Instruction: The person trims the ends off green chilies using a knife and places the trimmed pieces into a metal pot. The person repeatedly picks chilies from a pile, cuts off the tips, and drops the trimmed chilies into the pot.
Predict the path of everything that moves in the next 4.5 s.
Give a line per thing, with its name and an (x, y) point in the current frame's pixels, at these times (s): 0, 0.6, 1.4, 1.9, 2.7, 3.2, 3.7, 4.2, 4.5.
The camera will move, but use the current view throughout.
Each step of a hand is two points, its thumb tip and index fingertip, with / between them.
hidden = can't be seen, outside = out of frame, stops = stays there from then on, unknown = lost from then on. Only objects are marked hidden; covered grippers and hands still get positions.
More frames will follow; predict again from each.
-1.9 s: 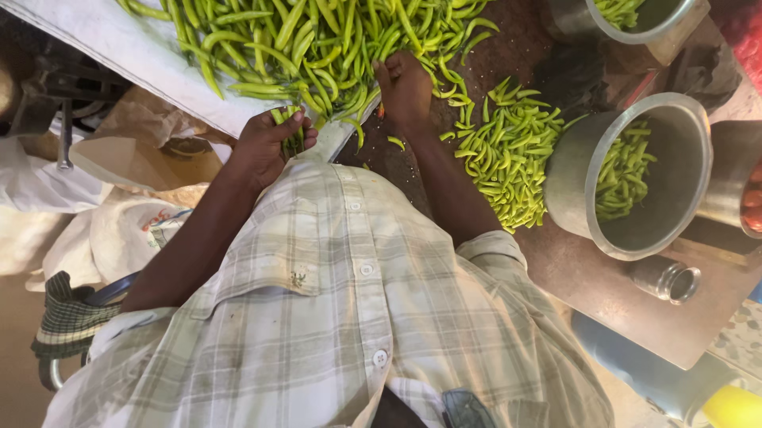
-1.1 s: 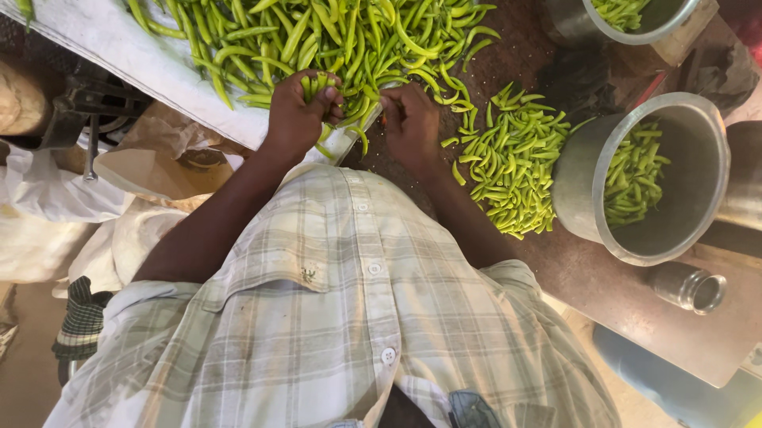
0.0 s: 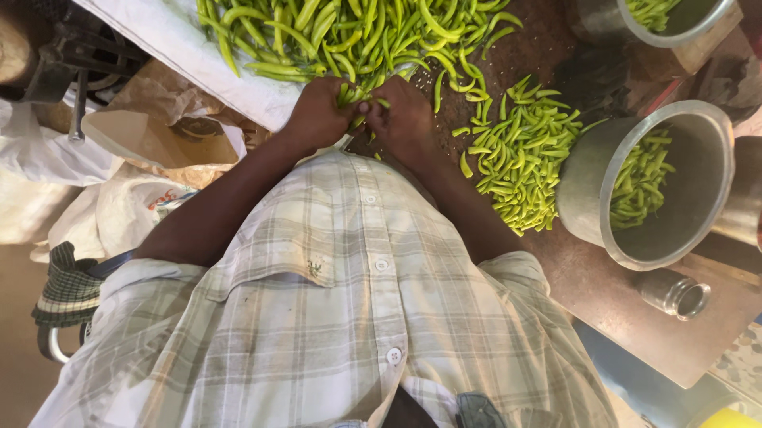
bunch of green chilies: (352, 100) (278, 103) (318, 90) (346, 90) (367, 99) (331, 96) (336, 76) (344, 95) (347, 100)
left hand: (366, 107)/(363, 101) (298, 97)/(296, 94) (329, 78)/(334, 75) (355, 84)/(360, 83) (371, 107)/(371, 95) (345, 94)/(350, 84) (347, 82)/(337, 70) (360, 96)/(364, 93) (359, 107)/(357, 109)
right hand: (372, 103)/(379, 96) (329, 157)/(342, 138) (377, 74)/(368, 54) (389, 89)/(395, 86) (387, 111)/(393, 97) (383, 2)/outside (376, 100)/(376, 104) (374, 87)/(370, 79) (363, 111)/(365, 103)

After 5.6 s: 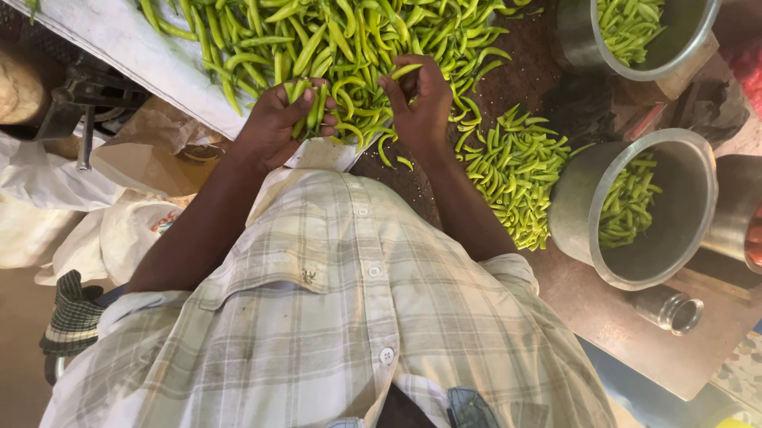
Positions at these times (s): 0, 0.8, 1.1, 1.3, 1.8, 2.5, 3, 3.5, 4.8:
bunch of green chilies: (307, 107) (351, 128) (352, 136) (340, 133) (298, 136) (301, 109) (337, 126) (342, 131) (349, 120)
green chili: (405, 70) (365, 128) hidden hidden hidden hidden hidden hidden hidden
green chili: hidden hidden hidden hidden hidden (419, 85) (368, 110) (369, 123) hidden
left hand: (310, 89)/(323, 84) (361, 131)/(362, 123) (364, 141)/(359, 133) (347, 133)/(349, 132) (295, 116)/(309, 112) (323, 110)/(318, 94) (350, 129)/(359, 121) (358, 134)/(363, 129) (367, 121)/(368, 108)
right hand: (382, 76)/(396, 63) (371, 121)/(373, 121) (373, 151)/(369, 141) (389, 139)/(380, 125) (370, 0)/outside (427, 95)/(427, 86) (361, 108)/(365, 103) (363, 132)/(364, 127) (383, 108)/(378, 107)

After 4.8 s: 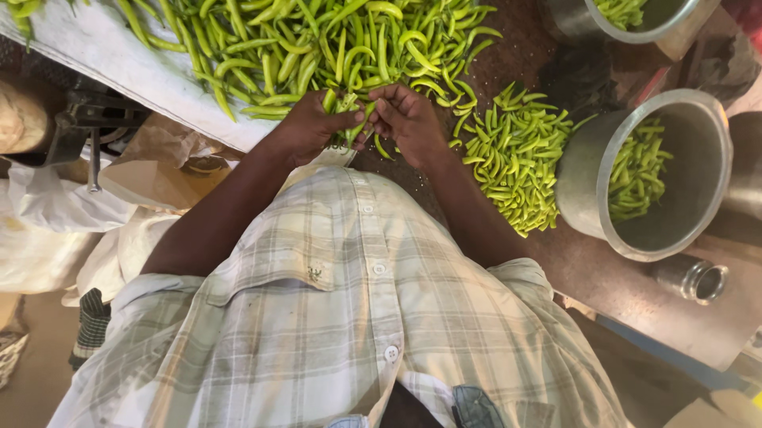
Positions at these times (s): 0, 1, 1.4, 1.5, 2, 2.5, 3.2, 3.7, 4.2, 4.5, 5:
bunch of green chilies: (344, 117) (321, 121) (337, 114) (338, 113) (345, 121) (327, 122) (336, 115) (344, 130) (314, 122) (312, 114) (343, 120)
green chili: hidden hidden hidden hidden hidden hidden hidden hidden hidden (426, 67) (365, 128)
left hand: (362, 115)/(363, 103) (331, 110)/(337, 101) (352, 116)/(345, 102) (356, 114)/(352, 100) (362, 127)/(356, 115) (342, 113)/(344, 102) (355, 118)/(351, 100) (362, 138)/(363, 124) (327, 112)/(329, 103) (324, 105)/(333, 91) (361, 129)/(364, 114)
right hand: (378, 102)/(373, 101) (380, 91)/(390, 86) (363, 132)/(372, 128) (359, 131)/(365, 129) (370, 115)/(369, 106) (399, 77)/(406, 74) (364, 118)/(369, 134) (367, 123)/(367, 113) (419, 73)/(426, 72) (420, 72)/(436, 76) (375, 113)/(379, 116)

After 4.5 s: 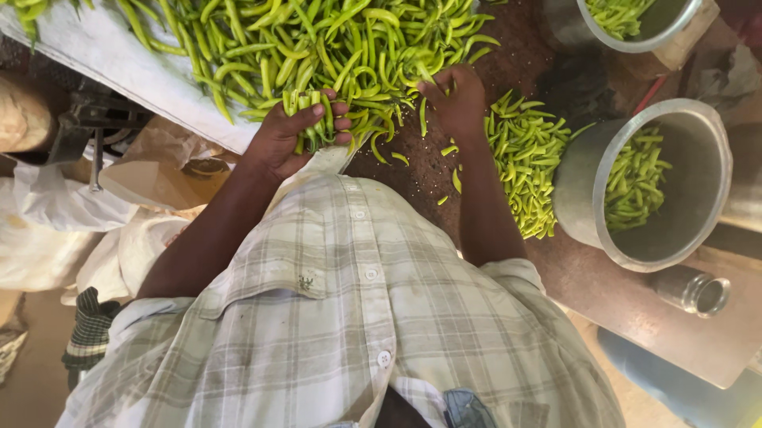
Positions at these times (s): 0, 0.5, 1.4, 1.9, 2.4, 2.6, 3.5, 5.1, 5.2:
bunch of green chilies: (310, 118) (340, 124) (350, 125) (297, 111) (276, 146) (271, 158) (198, 112) (308, 12) (257, 75)
green chili: (425, 74) (363, 132) hidden hidden hidden hidden hidden hidden hidden
left hand: (321, 108)/(331, 95) (358, 134)/(362, 118) (365, 141)/(357, 128) (316, 110)/(315, 100) (290, 135)/(289, 126) (283, 146)/(283, 144) (215, 103)/(209, 94) (335, 26)/(318, 8) (283, 81)/(270, 68)
right hand: (418, 78)/(434, 82) (372, 118)/(377, 121) (374, 130)/(373, 123) (454, 150)/(464, 133) (337, 133)/(307, 92) (331, 92)/(306, 66) (438, 52)/(458, 11) unknown

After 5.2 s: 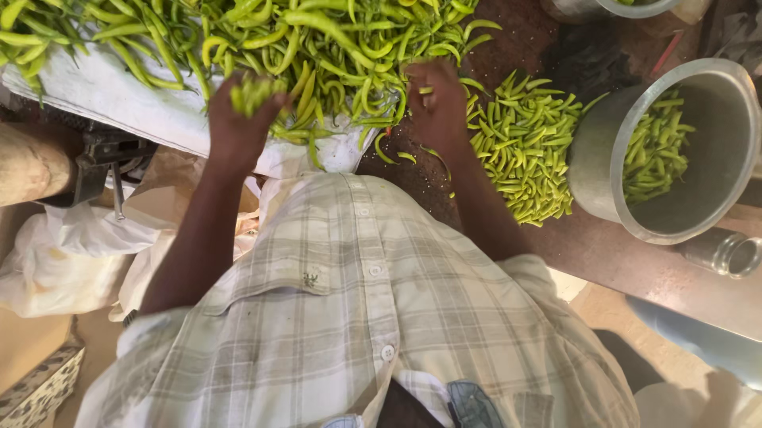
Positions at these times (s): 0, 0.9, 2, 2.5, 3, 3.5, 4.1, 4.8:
bunch of green chilies: (256, 95) (299, 139) (353, 157) (304, 134) (301, 116) (320, 127) (319, 135) (262, 123)
green chili: hidden (364, 138) (385, 143) hidden hidden hidden hidden hidden
green chili: hidden hidden hidden hidden (383, 118) (345, 135) (341, 142) hidden
left hand: (283, 97)/(268, 85) (317, 141)/(311, 124) (368, 154)/(365, 140) (313, 128)/(315, 113) (321, 122)/(317, 104) (333, 133)/(338, 117) (337, 146)/(338, 128) (264, 107)/(267, 93)
right hand: (410, 80)/(406, 63) (378, 133)/(368, 122) (376, 149)/(380, 144) (399, 124)/(406, 120) (387, 126)/(385, 130) (353, 125)/(357, 126) (350, 132)/(354, 129) (338, 64)/(348, 61)

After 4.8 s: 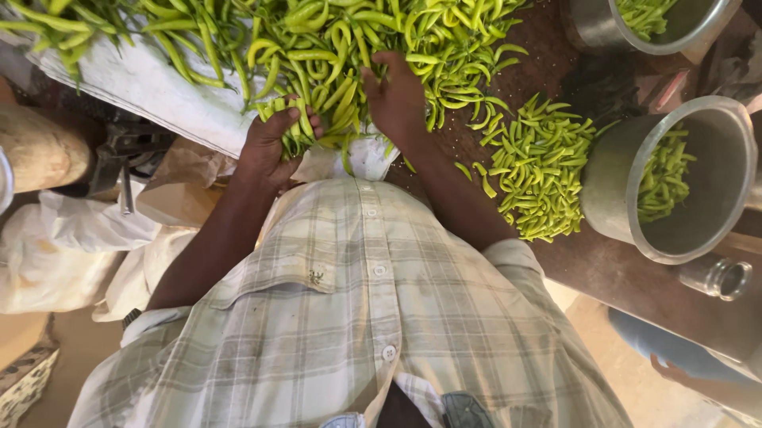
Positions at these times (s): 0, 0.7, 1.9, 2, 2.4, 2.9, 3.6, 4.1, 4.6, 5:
bunch of green chilies: (289, 125) (338, 123) (313, 124) (295, 119) (291, 126) (295, 134) (284, 140) (278, 150) (294, 147) (303, 146)
small green chili: hidden hidden (465, 140) (496, 149) hidden hidden hidden hidden hidden hidden
loose handful of green chilies: hidden hidden hidden hidden hidden hidden (349, 20) outside outside hidden
left hand: (295, 110)/(297, 96) (357, 131)/(358, 112) (330, 122)/(325, 106) (313, 114)/(308, 97) (301, 120)/(296, 101) (306, 127)/(299, 111) (294, 131)/(285, 117) (289, 138)/(279, 124) (306, 138)/(299, 122) (314, 139)/(307, 125)
right hand: (369, 73)/(379, 71) (379, 133)/(380, 120) (452, 147)/(459, 134) (478, 148)/(487, 135) (419, 172)/(436, 141) (361, 147)/(344, 120) (349, 77)/(317, 56) outside outside (391, 102)/(383, 64)

